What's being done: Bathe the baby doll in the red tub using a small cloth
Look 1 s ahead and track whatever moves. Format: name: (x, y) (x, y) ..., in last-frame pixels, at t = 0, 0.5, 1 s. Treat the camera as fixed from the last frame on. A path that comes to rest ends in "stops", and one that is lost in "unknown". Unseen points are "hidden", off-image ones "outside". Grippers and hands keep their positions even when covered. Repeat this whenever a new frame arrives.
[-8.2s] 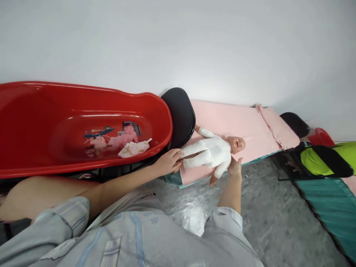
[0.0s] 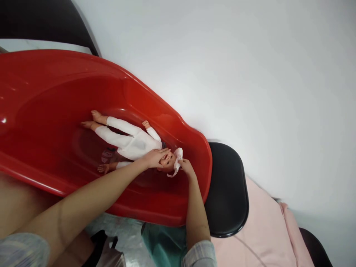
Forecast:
small pale pink washcloth: (177, 161) (174, 171) (170, 182)

